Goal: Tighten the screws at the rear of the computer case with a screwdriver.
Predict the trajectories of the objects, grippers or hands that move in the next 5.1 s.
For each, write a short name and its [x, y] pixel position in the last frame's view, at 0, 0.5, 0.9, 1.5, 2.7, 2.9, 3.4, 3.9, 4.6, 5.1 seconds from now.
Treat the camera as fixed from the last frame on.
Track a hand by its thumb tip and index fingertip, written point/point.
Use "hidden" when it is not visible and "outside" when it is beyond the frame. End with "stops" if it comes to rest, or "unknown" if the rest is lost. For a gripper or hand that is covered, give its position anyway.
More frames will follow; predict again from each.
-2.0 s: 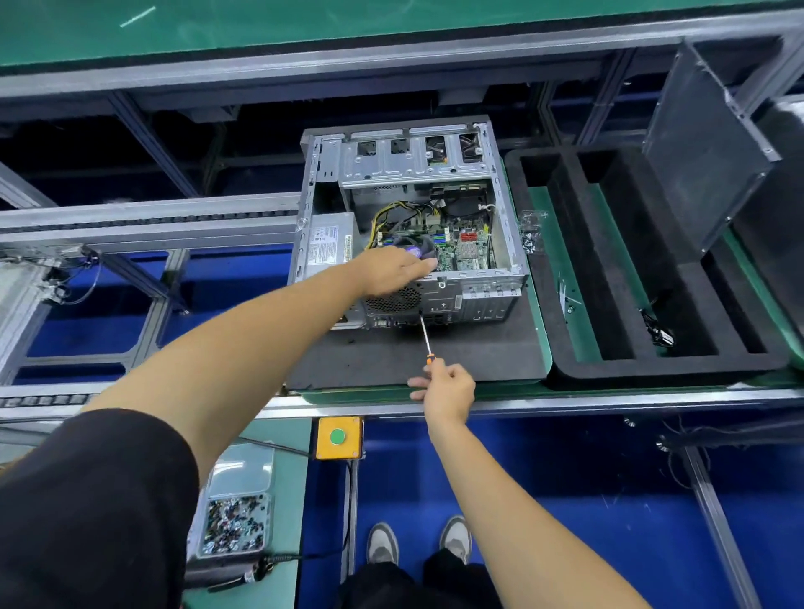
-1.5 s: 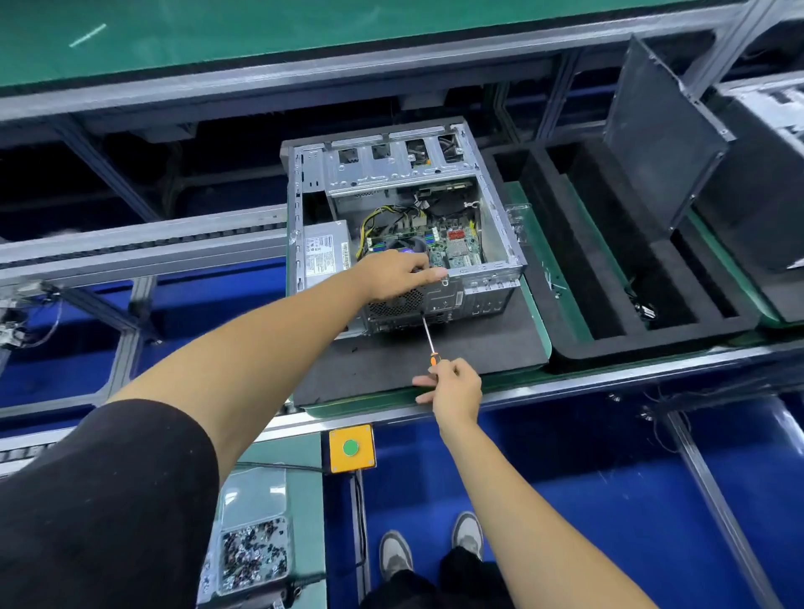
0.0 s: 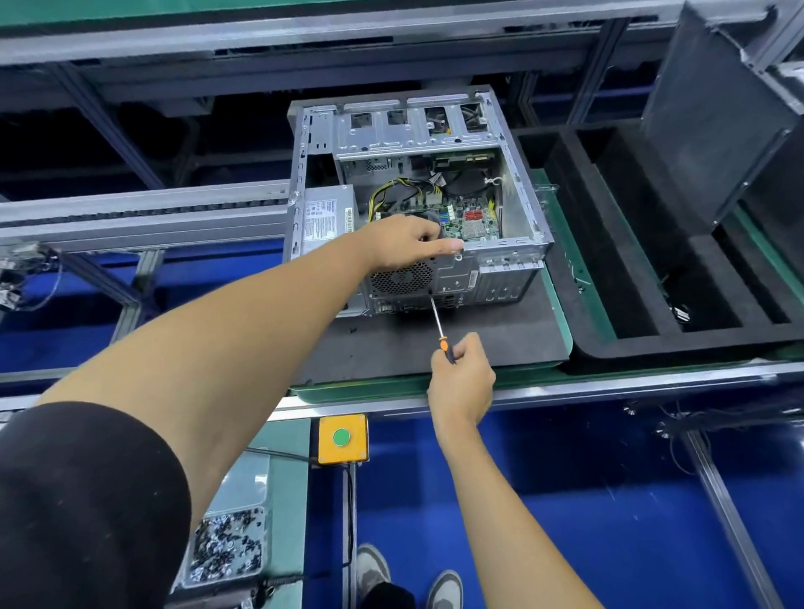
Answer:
right hand: [443, 357]/[452, 366] [445, 353]/[460, 353] [435, 357]/[441, 363] [436, 352]/[442, 358] [442, 350]/[452, 358] [425, 355]/[435, 359] [437, 354]/[448, 354] [436, 355]/[436, 354] [423, 360]/[426, 356] [445, 358]/[449, 363]

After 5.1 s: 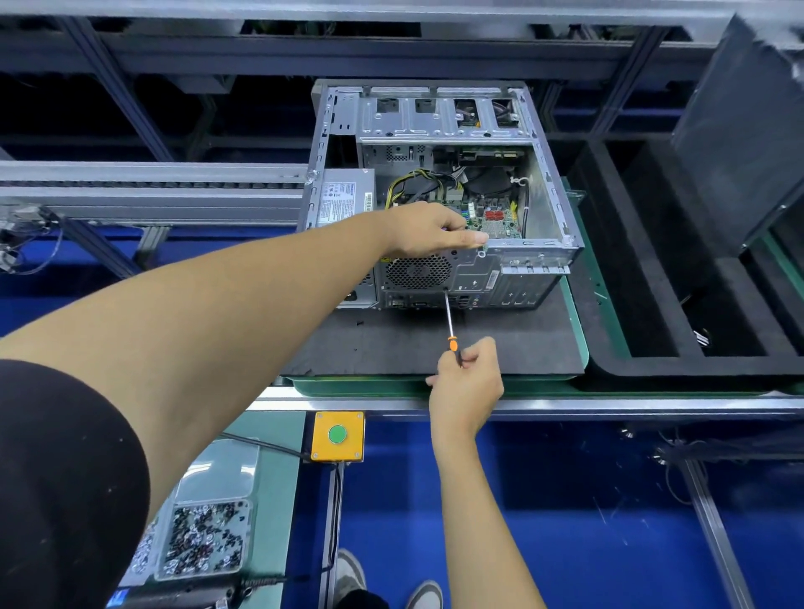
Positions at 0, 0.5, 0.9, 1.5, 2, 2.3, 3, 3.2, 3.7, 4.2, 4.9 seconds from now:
orange and black screwdriver: [452, 343] [453, 343] [445, 344] [448, 342] [447, 344] [442, 375] [438, 378] [420, 390] [424, 382] [400, 359] [394, 345]
small black screw: [361, 324] [361, 324] [361, 324] [361, 324] [361, 324] [359, 323] [355, 321] [390, 337] [390, 321] [383, 305] [389, 293]
left hand: [485, 237]/[439, 241] [485, 237]/[440, 244] [485, 236]/[440, 243] [484, 237]/[440, 244] [487, 238]/[439, 242] [421, 241]/[412, 239] [359, 323]/[357, 324] [370, 333]/[374, 332] [384, 320]/[395, 323] [383, 302]/[392, 310] [387, 298]/[399, 310]
right hand: [455, 360]/[461, 366] [447, 356]/[458, 352] [433, 358]/[435, 358] [438, 356]/[447, 365] [433, 359]/[450, 369] [443, 379]/[455, 395] [439, 384]/[451, 399] [420, 400]/[434, 414] [428, 390]/[446, 408] [401, 372]/[410, 380] [395, 361]/[401, 365]

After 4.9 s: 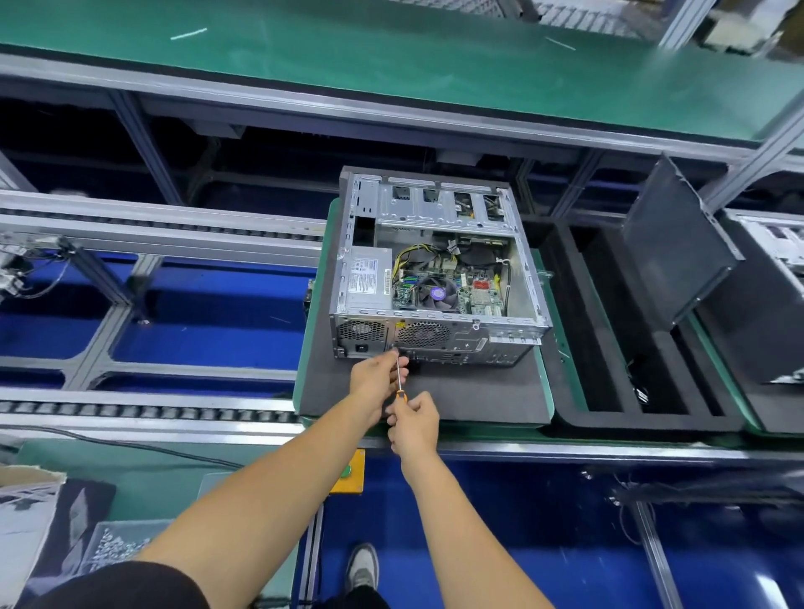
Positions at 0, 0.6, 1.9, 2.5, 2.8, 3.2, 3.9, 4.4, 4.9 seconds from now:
left hand: [394, 353]/[404, 363] [396, 349]/[403, 358] [402, 363]/[405, 361] [403, 360]/[400, 359] [402, 359]/[399, 359] [399, 361]/[404, 362] [402, 390]/[411, 380] [443, 326]/[417, 329] [436, 319]/[399, 315]
right hand: [400, 408]/[407, 412] [403, 401]/[402, 410] [399, 407]/[389, 413] [397, 405]/[386, 410] [393, 418]/[408, 420] [391, 412]/[383, 415] [383, 422]/[380, 430] [401, 412]/[411, 420] [402, 413]/[408, 420]

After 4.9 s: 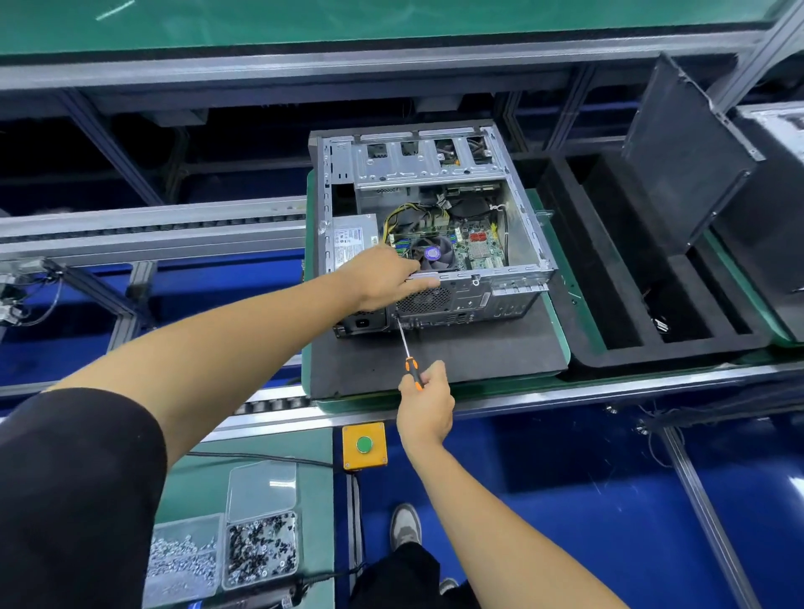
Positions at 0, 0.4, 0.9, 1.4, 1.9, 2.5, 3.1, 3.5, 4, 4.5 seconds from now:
right hand: [413, 382]/[419, 388] [405, 375]/[408, 383] [393, 377]/[404, 382] [401, 369]/[412, 373] [407, 362]/[424, 360] [395, 376]/[405, 374] [399, 379]/[414, 366] [422, 371]/[425, 377] [409, 376]/[405, 382] [392, 376]/[402, 381]

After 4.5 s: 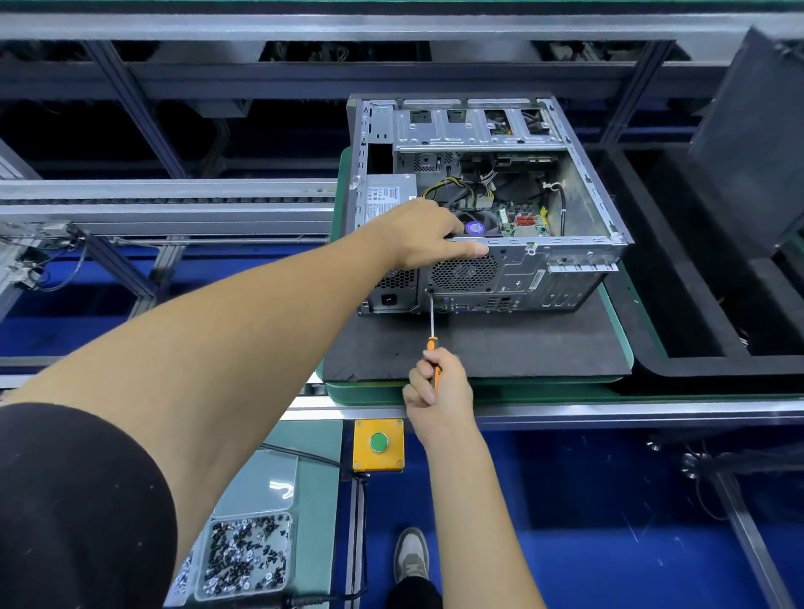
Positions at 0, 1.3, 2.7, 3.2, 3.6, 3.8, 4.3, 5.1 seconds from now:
orange and black screwdriver: [432, 343] [437, 346] [439, 346] [436, 345] [436, 344] [450, 347] [534, 226] [515, 206]
left hand: [483, 244]/[431, 244] [483, 244]/[431, 246] [484, 246]/[431, 245] [485, 245]/[430, 243] [484, 246]/[429, 243] [483, 245]/[429, 243] [459, 206]/[447, 239] [429, 186]/[399, 183]
right hand: [420, 360]/[432, 366] [420, 360]/[453, 356] [433, 359]/[430, 363] [421, 362]/[444, 369] [418, 362]/[438, 366] [435, 367]/[453, 370] [539, 231]/[548, 246] [522, 214]/[534, 214]

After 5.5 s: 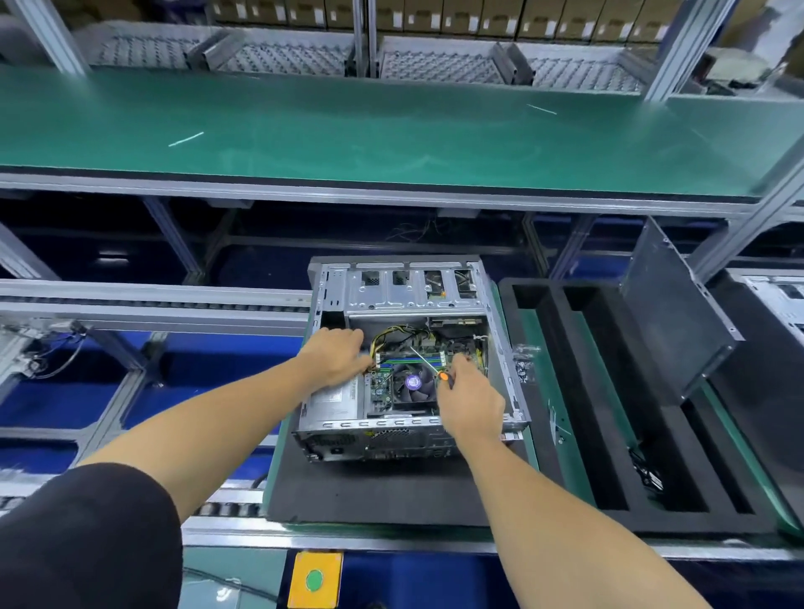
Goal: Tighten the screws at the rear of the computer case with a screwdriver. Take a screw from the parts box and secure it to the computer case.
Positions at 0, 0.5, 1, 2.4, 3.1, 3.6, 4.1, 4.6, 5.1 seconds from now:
orange and black screwdriver: [443, 377] [443, 374] [444, 373] [390, 382] [391, 383] [386, 378] [542, 303] [565, 334] [548, 346]
left hand: [370, 352]/[352, 354] [363, 345]/[351, 355] [371, 344]/[351, 350] [367, 355]/[363, 347] [366, 355]/[351, 351] [371, 348]/[352, 353] [505, 333]/[500, 333] [518, 364]/[515, 360] [513, 375]/[513, 370]
right hand: [452, 382]/[457, 385] [452, 379]/[455, 373] [453, 378]/[458, 383] [390, 385]/[407, 387] [388, 385]/[406, 379] [384, 380]/[401, 376] [542, 310]/[549, 320] [555, 354]/[571, 349] [541, 361]/[539, 353]

